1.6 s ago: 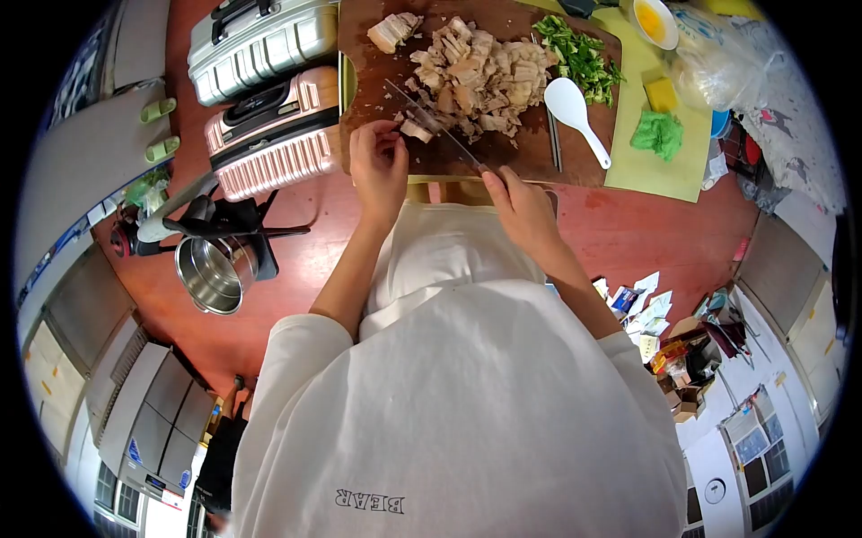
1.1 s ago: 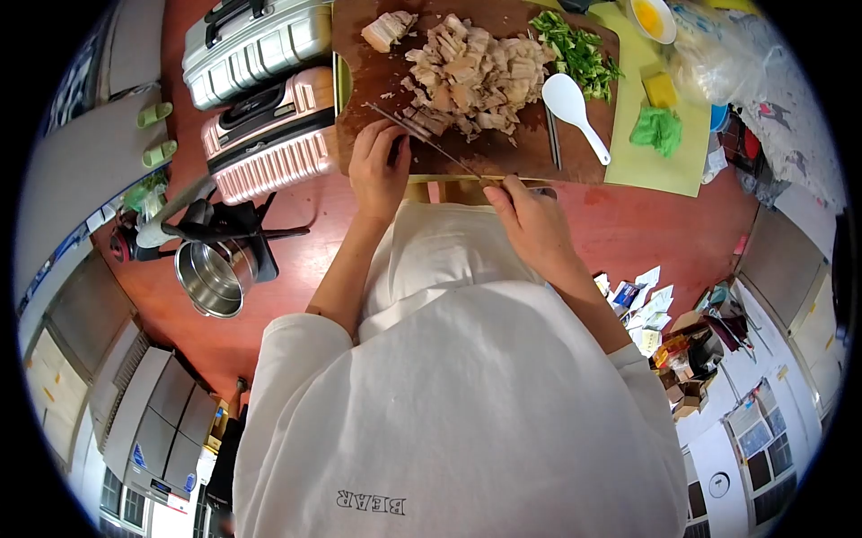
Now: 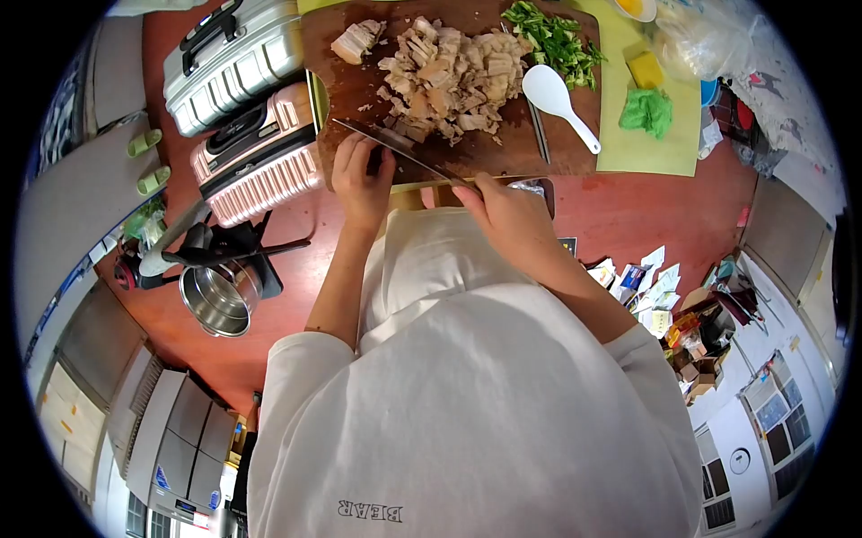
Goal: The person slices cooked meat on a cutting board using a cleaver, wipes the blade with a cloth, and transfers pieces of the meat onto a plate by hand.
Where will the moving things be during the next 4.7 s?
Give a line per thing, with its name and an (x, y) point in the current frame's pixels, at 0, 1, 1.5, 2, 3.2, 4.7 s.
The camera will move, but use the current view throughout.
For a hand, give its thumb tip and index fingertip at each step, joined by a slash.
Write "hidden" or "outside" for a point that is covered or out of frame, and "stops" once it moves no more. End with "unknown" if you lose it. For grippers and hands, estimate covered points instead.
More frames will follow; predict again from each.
steel cleaver with black handle: (407, 155) (397, 149) (401, 139) (400, 129) (398, 149) (406, 151)
right hand: (460, 193)/(480, 188) (449, 179)/(474, 185) (447, 175)/(466, 176) (450, 166)/(465, 171) (450, 187)/(476, 197) (456, 187)/(477, 187)

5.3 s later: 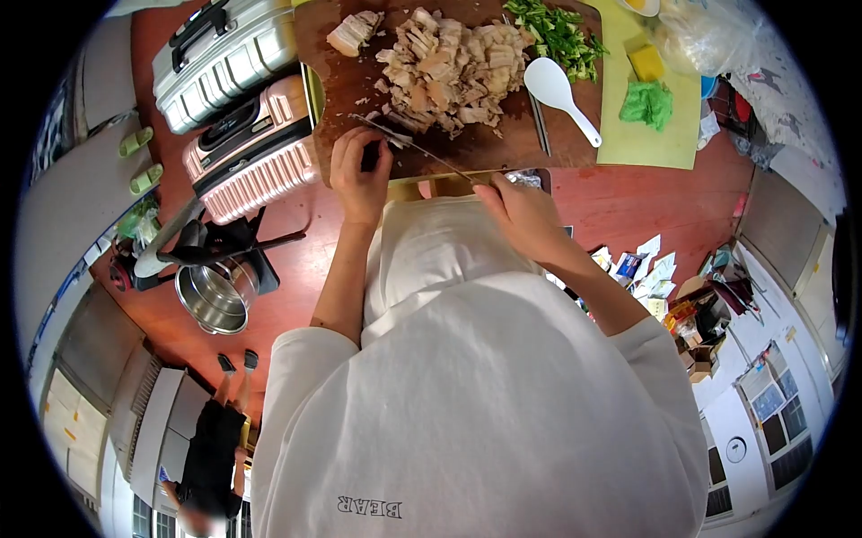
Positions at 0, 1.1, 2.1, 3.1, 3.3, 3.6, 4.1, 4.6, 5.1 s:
steel cleaver with black handle: (423, 151) (448, 145) (445, 118) (451, 137) (444, 149) (460, 184) (467, 183) (463, 165) (406, 143)
small piece of cooked pork: (397, 140) (392, 122) hidden hidden hidden hidden hidden hidden hidden
large chunk of cooked pork: (354, 32) (354, 32) (352, 33) (370, 136) (369, 134) (374, 129) stops
left hand: (381, 143)/(377, 136) (334, 103)/(332, 90) (341, 48)/(324, 31) (370, 158)/(354, 119) (369, 153)/(341, 136) (367, 147)/(345, 128) (386, 154)/(354, 122) (384, 152)/(360, 128) (383, 145)/(372, 133)
right hand: (476, 190)/(490, 181) (503, 198)/(508, 195) (495, 161)/(488, 188) (503, 181)/(497, 199) (494, 186)/(498, 196) (512, 218)/(515, 226) (516, 219)/(516, 231) (517, 206)/(512, 218) (467, 184)/(486, 183)

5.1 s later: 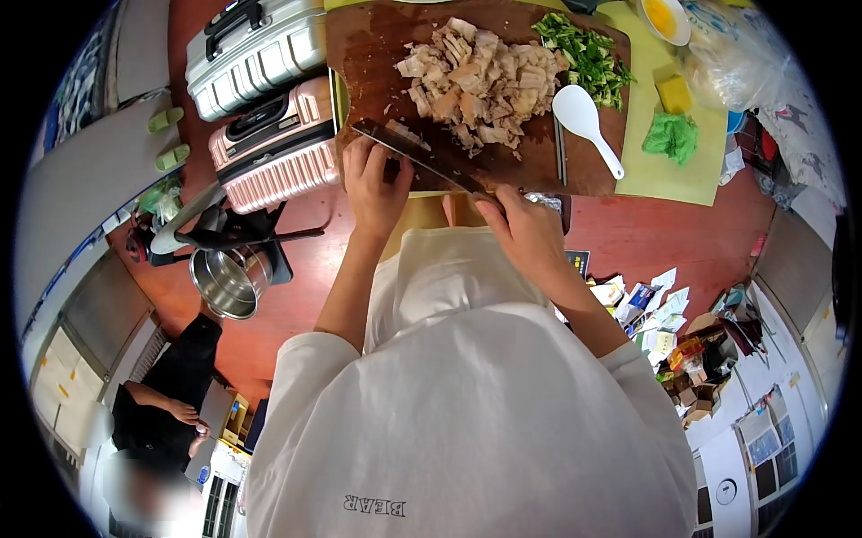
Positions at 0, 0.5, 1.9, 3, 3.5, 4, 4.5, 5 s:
steel cleaver with black handle: (424, 159) (413, 151) (402, 141) (460, 135) (423, 164) (415, 157) stops
left hand: (403, 157)/(393, 145) (402, 156)/(391, 144) (402, 156)/(391, 146) (390, 159)/(379, 143) (400, 157)/(380, 138) (400, 154)/(379, 135) (396, 157)/(377, 139) (384, 167)/(359, 148)
right hand: (481, 205)/(500, 205) (468, 193)/(490, 191) (449, 179)/(474, 182) (503, 193)/(516, 204) (480, 207)/(499, 209) (466, 199)/(492, 203) (460, 192)/(483, 193) (455, 207)/(480, 211)

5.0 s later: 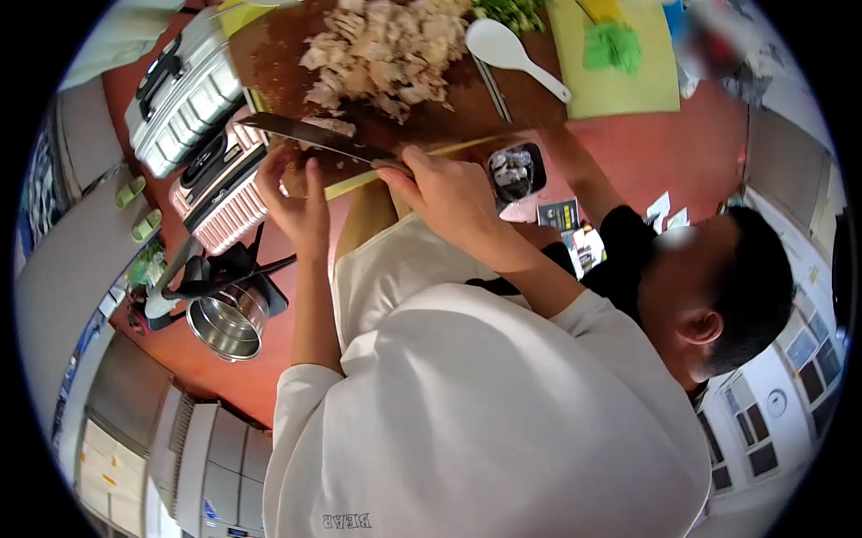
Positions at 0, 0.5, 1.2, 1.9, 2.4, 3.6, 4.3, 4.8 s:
steel cleaver with black handle: (326, 140) (314, 231) (303, 273) (381, 158) (340, 142) (356, 136) (310, 128) (336, 132)
left hand: (313, 160)/(283, 149) (278, 207)/(251, 193) (275, 231)/(263, 215) (309, 183)/(303, 172) (323, 146)/(301, 139) (319, 143)/(303, 136) (321, 145)/(305, 135) (316, 147)/(296, 136)
right hand: (385, 172)/(415, 169) (368, 275)/(394, 263) (348, 316)/(374, 302) (427, 205)/(448, 198) (404, 168)/(433, 157) (416, 161)/(439, 153) (370, 150)/(391, 139) (399, 161)/(423, 153)

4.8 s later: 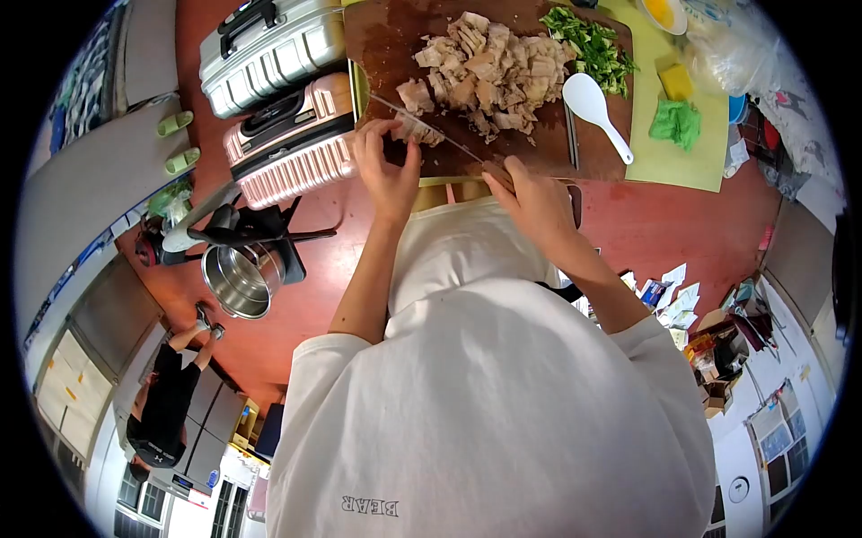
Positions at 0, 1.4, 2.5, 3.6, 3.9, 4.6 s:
steel cleaver with black handle: (438, 133) (427, 139) (415, 130) (442, 89) (465, 122) (488, 135)
left hand: (410, 139)/(397, 124) (414, 139)/(396, 125) (409, 138)/(393, 124) (414, 143)/(394, 123) (412, 147)/(394, 124) (396, 144)/(379, 123)
right hand: (489, 178)/(509, 177) (485, 178)/(505, 176) (464, 169)/(483, 165) (484, 141)/(503, 140) (500, 176)/(520, 180) (515, 198)/(532, 204)

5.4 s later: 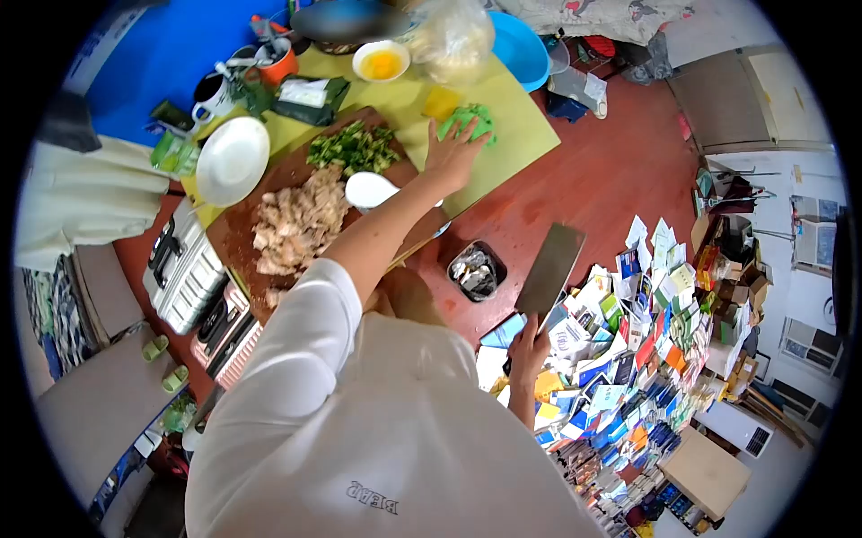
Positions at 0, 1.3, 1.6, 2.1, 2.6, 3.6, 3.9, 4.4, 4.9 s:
steel cleaver with black handle: (548, 274) (631, 173) (641, 203) (607, 200) (571, 169) (553, 94) (602, 45) (584, 31) (431, 19)
green cloth: (467, 125) (527, 184) (539, 202) (496, 207) (492, 210) (475, 148) stops
left hand: (466, 157)/(488, 134) (510, 172)/(529, 164) (493, 202)/(498, 181) (481, 188)/(495, 201) (487, 200)/(496, 195) (452, 213)/(456, 218) (489, 223)/(524, 251) (470, 232)/(515, 272) (406, 240)/(472, 269)
right hand: (534, 316)/(522, 332) (566, 205)/(575, 199) (574, 228)/(581, 220) (534, 249)/(544, 240) (503, 223)/(517, 210) (518, 117)/(522, 118) (552, 73)/(547, 68) (528, 80)/(514, 69) (399, 134)/(397, 111)

